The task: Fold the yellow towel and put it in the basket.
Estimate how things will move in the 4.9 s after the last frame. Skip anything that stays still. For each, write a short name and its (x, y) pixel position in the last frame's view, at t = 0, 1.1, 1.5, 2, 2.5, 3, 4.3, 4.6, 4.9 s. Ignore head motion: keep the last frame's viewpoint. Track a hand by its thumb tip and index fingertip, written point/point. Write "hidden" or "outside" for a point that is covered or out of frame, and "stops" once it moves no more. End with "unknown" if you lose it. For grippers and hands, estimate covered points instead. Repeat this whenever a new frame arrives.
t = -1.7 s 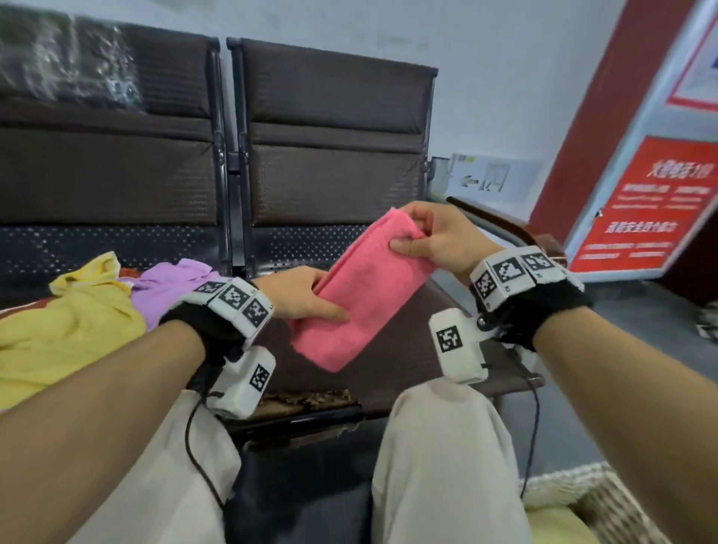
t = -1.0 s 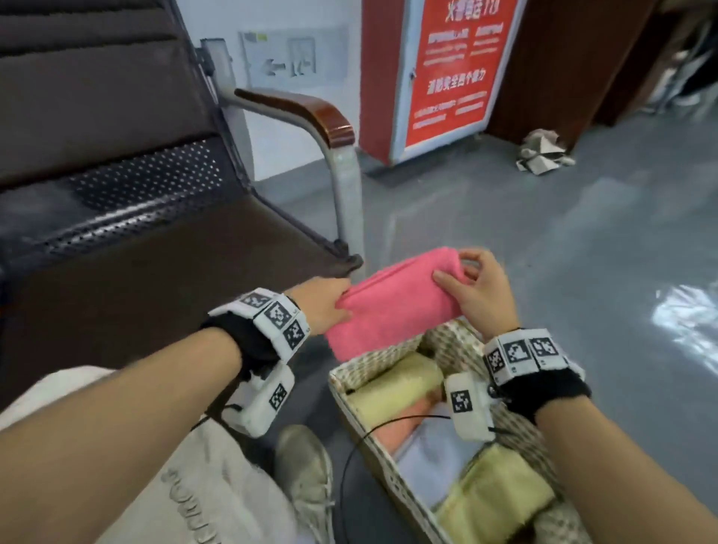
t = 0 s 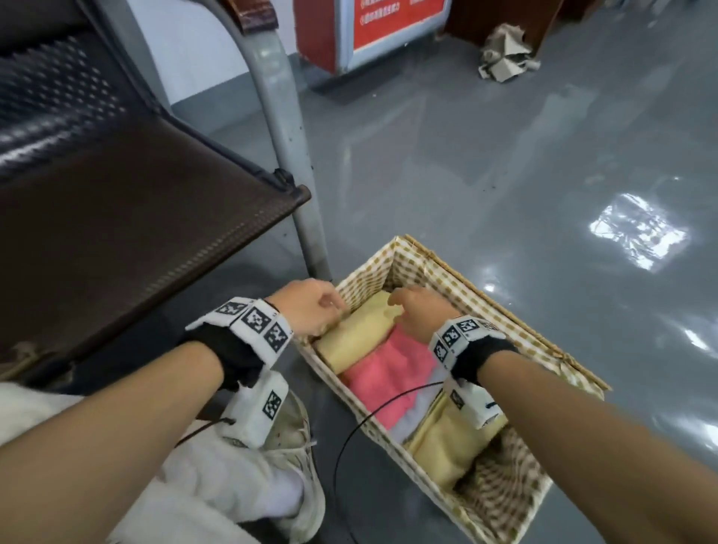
left hand: (337, 306)/(346, 306) outside outside outside outside outside outside outside outside
right hand: (398, 315)/(388, 298) outside outside outside outside outside outside outside outside/(13, 238)

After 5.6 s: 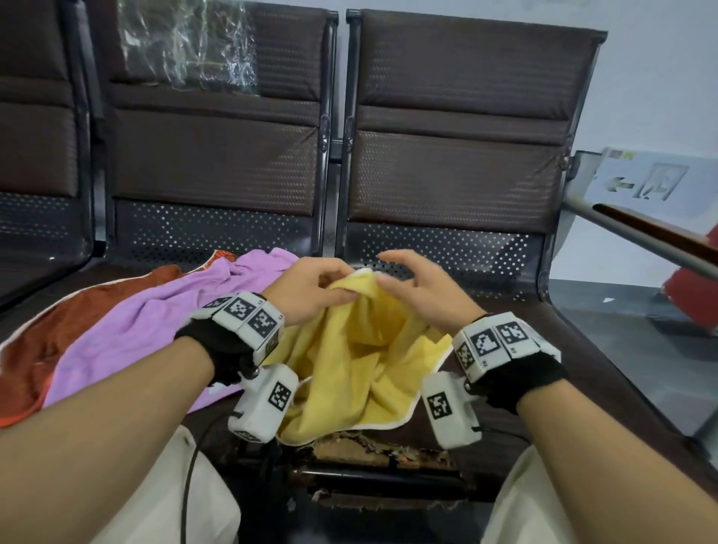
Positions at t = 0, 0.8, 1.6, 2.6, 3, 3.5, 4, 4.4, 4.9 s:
yellow towel with white trim: (357, 359) (396, 328) (376, 340) (391, 325) (380, 336) (373, 354) (396, 337) (379, 340) (383, 349)
left hand: (356, 297)/(363, 286) (352, 328)/(338, 322) (372, 256)/(380, 256) (337, 221)/(344, 235) (343, 244)/(352, 251) (358, 249)/(352, 270) (372, 276)/(370, 279) (333, 225)/(334, 242) (373, 267)/(373, 260)
right hand: (375, 276)/(374, 257) (491, 206)/(468, 228) (384, 282)/(379, 295) (438, 255)/(431, 242) (412, 255)/(415, 265) (356, 311)/(366, 323) (416, 247)/(431, 261) (412, 253)/(414, 267) (378, 260)/(378, 266)

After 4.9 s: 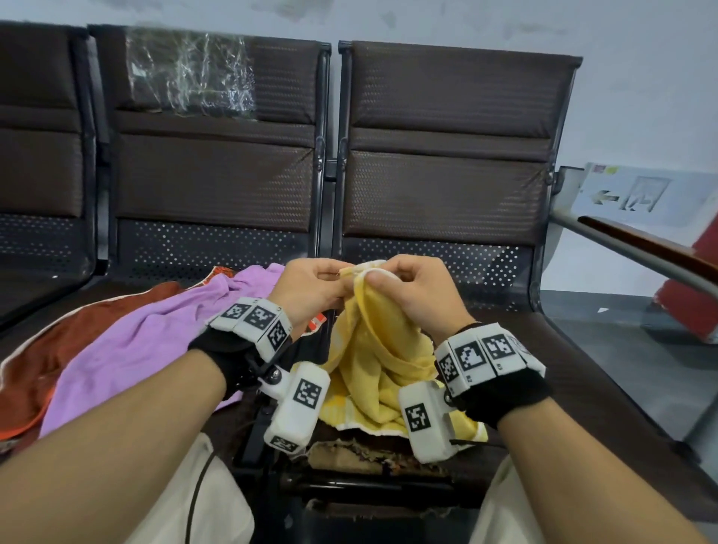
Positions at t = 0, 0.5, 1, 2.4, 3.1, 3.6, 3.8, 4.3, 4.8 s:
yellow towel with white trim: (374, 357) (373, 362) (369, 360) (343, 355) (375, 365) (382, 313) (386, 288) (384, 345) (375, 357)
left hand: (363, 278)/(363, 272) (377, 282)/(376, 274) (336, 265)/(344, 271) (216, 254)/(219, 274) (293, 307)/(286, 298) (234, 200)/(249, 194) (205, 161)/(229, 152) (268, 241)/(284, 235) (275, 251)/(282, 242)
right hand: (367, 271)/(367, 277) (365, 270)/(374, 283) (362, 280)/(379, 292) (425, 319)/(435, 325) (493, 307)/(496, 316) (559, 184)/(557, 173) (585, 136)/(583, 125) (525, 247)/(524, 255) (488, 267)/(496, 266)

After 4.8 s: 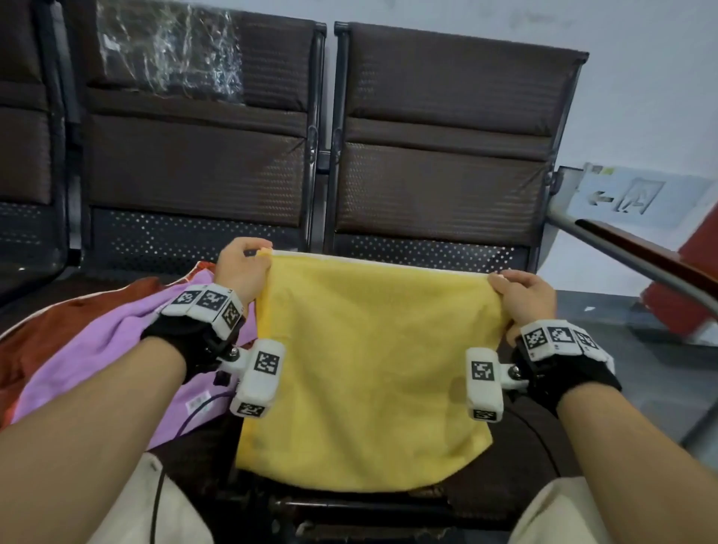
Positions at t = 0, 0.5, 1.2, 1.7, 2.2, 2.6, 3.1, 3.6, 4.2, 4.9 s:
yellow towel with white trim: (370, 368) (384, 390) (380, 402) (378, 405) (359, 398) (358, 400) (366, 394) (401, 324) (402, 356) (395, 326)
left hand: (264, 253)/(272, 243) (342, 266)/(359, 257) (376, 294)/(388, 293) (361, 295)/(375, 295) (319, 265)/(334, 276) (350, 254)/(353, 288) (345, 280)/(363, 282) (323, 185)/(330, 196) (304, 184)/(320, 197) (342, 291)/(360, 284)
right hand: (488, 274)/(496, 273) (427, 277)/(412, 271) (384, 301)/(389, 300) (376, 300)/(387, 307) (398, 317)/(385, 295) (400, 321)/(383, 317) (418, 314)/(419, 315) (465, 163)/(467, 161) (438, 157)/(452, 151) (465, 309)/(465, 305)

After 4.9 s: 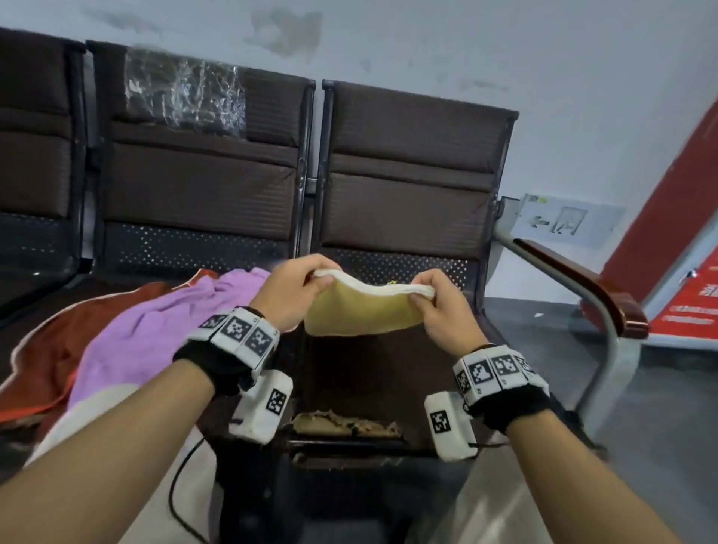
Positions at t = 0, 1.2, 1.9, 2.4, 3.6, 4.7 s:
yellow towel with white trim: (365, 306) (350, 375) (356, 377) (348, 375) (371, 316) outside
left hand: (329, 282)/(341, 278) (317, 348)/(314, 329) (330, 399)/(335, 384) (320, 369)/(325, 361) (382, 336)/(376, 301) outside
right hand: (411, 296)/(410, 293) (384, 365)/(390, 343) (390, 396)/(377, 381) (367, 382)/(368, 364) (383, 306)/(401, 277) outside

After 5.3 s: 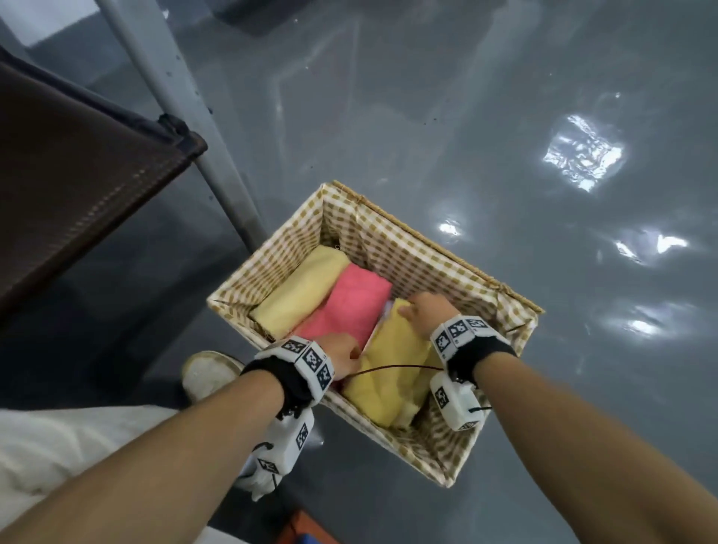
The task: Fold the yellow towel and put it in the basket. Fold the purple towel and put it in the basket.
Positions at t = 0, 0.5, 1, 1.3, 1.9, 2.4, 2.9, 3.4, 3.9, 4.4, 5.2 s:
yellow towel with white trim: (395, 365) (397, 379) hidden hidden hidden hidden hidden hidden hidden hidden hidden
left hand: (361, 360)/(351, 362) (172, 243)/(185, 239) unknown
right hand: (400, 307)/(410, 312) (279, 226)/(276, 227) outside outside outside unknown

